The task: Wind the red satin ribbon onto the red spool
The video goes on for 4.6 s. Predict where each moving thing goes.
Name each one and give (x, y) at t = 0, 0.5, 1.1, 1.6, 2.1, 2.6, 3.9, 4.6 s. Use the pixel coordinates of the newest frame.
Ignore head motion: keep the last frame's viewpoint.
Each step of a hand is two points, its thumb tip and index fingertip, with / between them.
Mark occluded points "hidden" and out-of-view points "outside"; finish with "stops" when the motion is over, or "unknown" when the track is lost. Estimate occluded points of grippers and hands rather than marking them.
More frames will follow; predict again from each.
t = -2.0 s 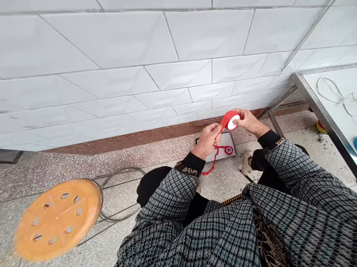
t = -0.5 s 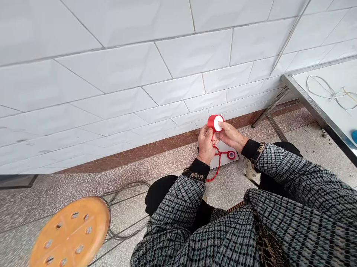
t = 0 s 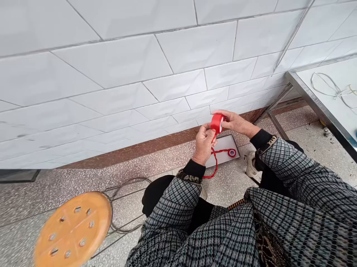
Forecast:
red ribbon spool with white core: (218, 123) (228, 123) (230, 118) (226, 119) (224, 120) (228, 118) (225, 121) (221, 127)
left hand: (217, 128)/(212, 127) (217, 131)/(214, 134) (221, 131)/(219, 137) (224, 128)/(220, 140) (219, 130)/(217, 145) (222, 133)/(217, 146) (225, 128)/(220, 123) (221, 133)/(219, 129)
right hand: (220, 126)/(212, 116) (232, 124)/(225, 119) (231, 121)/(227, 115) (226, 122)/(224, 116) (225, 123)/(221, 117) (226, 122)/(225, 115) (221, 122)/(220, 123) (221, 130)/(212, 118)

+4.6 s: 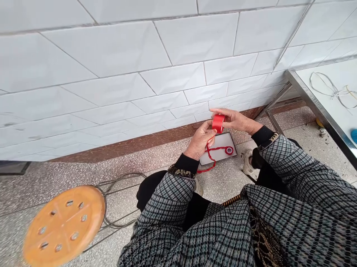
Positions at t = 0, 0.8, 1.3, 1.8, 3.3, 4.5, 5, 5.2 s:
red ribbon spool with white core: (218, 123) (223, 123) (226, 122) (225, 125) (230, 119) (223, 125) (231, 112) (229, 113)
left hand: (219, 129)/(217, 125) (219, 133)/(211, 132) (219, 132)/(210, 136) (225, 136)/(208, 141) (227, 131)/(222, 132) (223, 132)/(219, 127) (221, 131)/(214, 133) (223, 132)/(216, 134)
right hand: (218, 127)/(210, 115) (227, 125)/(221, 120) (229, 124)/(222, 118) (229, 126)/(222, 124) (227, 124)/(226, 117) (224, 128)/(218, 121) (229, 117)/(227, 109) (226, 119)/(225, 112)

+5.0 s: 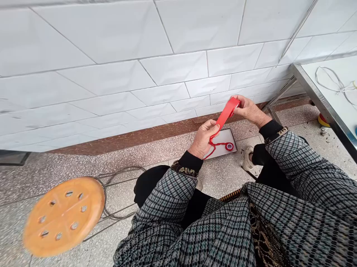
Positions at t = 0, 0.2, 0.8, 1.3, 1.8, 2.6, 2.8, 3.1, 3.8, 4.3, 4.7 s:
red ribbon spool with white core: (233, 106) (231, 107) (227, 114) (223, 115) (220, 117) (226, 126) (228, 123) (230, 119) (227, 122) (225, 125) (223, 127)
red satin ribbon: (214, 146) (213, 146) (212, 146) (212, 148) (211, 145) (215, 160) (215, 159) (217, 156) stops
left hand: (222, 125)/(215, 127) (224, 125)/(217, 128) (227, 125)/(222, 129) (224, 123)/(219, 115) (223, 124)/(217, 117) (223, 138)/(218, 137) (223, 138)/(216, 140) (225, 138)/(218, 139) (226, 137)/(220, 140) (226, 136)/(219, 142) (224, 135)/(219, 129)
right hand: (230, 111)/(228, 103) (228, 113)/(227, 106) (225, 116)/(221, 113) (219, 116)/(218, 117) (217, 118)/(218, 119) (229, 128)/(222, 123) (232, 126)/(226, 121) (232, 122)/(228, 115) (227, 126)/(224, 120) (223, 126)/(224, 125) (222, 127)/(223, 126)

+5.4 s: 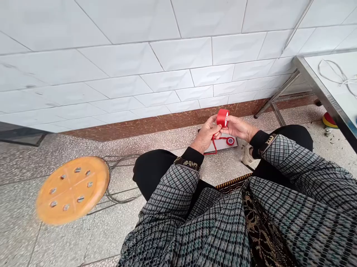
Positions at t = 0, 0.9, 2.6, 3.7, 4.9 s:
red ribbon spool with white core: (223, 118) (222, 124) outside (258, 39) (223, 89)
red satin ribbon: (214, 144) (213, 148) (258, 110) (227, 118) (206, 131)
left hand: (223, 124)/(222, 117) (223, 132)/(221, 123) (211, 105)/(208, 104) (265, 31)/(230, 50) (220, 93)/(220, 104)
right hand: (220, 119)/(220, 118) (222, 126)/(216, 120) outside (267, 33)/(253, 22) (223, 91)/(219, 83)

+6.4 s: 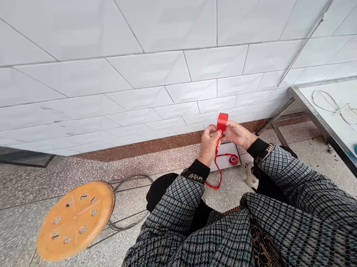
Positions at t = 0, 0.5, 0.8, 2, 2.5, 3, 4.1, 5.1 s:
red ribbon spool with white core: (223, 122) (223, 122) (219, 125) (229, 120) (223, 126) (222, 126) (226, 130) (229, 124)
left hand: (224, 128)/(215, 131) (226, 131)/(220, 124) (222, 132)/(218, 127) (223, 136)/(219, 140) (225, 134)/(218, 141) (224, 132)/(218, 127) (222, 136)/(218, 134) (211, 129)/(207, 135)
right hand: (222, 124)/(219, 124) (219, 126)/(214, 125) (220, 127)/(215, 123) (227, 125)/(223, 117) (222, 127)/(218, 128) (219, 128)/(217, 130) (229, 132)/(222, 129) (232, 125)/(227, 121)

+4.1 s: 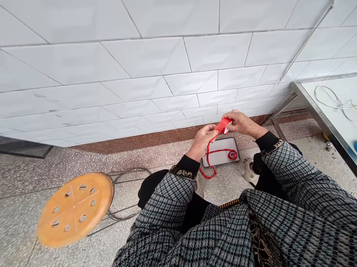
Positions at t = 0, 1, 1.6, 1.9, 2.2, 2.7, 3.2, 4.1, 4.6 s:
red ribbon spool with white core: (225, 125) (229, 119) (227, 119) (227, 118) (224, 121) (223, 123) (225, 127) (231, 115) (231, 115)
red satin ribbon: (208, 156) (210, 151) (212, 154) (212, 155) (214, 156) (212, 157) (212, 157) (215, 152) (214, 152)
left hand: (221, 131)/(218, 129) (210, 123)/(206, 129) (222, 128)/(218, 132) (221, 128)/(218, 131) (224, 128)/(219, 123) (226, 130)/(221, 122) (225, 134)/(222, 129) (221, 130)/(217, 133) (223, 132)/(216, 136)
right hand: (228, 127)/(222, 124) (232, 120)/(227, 116) (225, 121)/(226, 118) (226, 120)/(226, 117) (222, 123)/(222, 120) (220, 124)/(220, 123) (229, 130)/(223, 126) (229, 120)/(231, 118) (228, 119)/(228, 117)

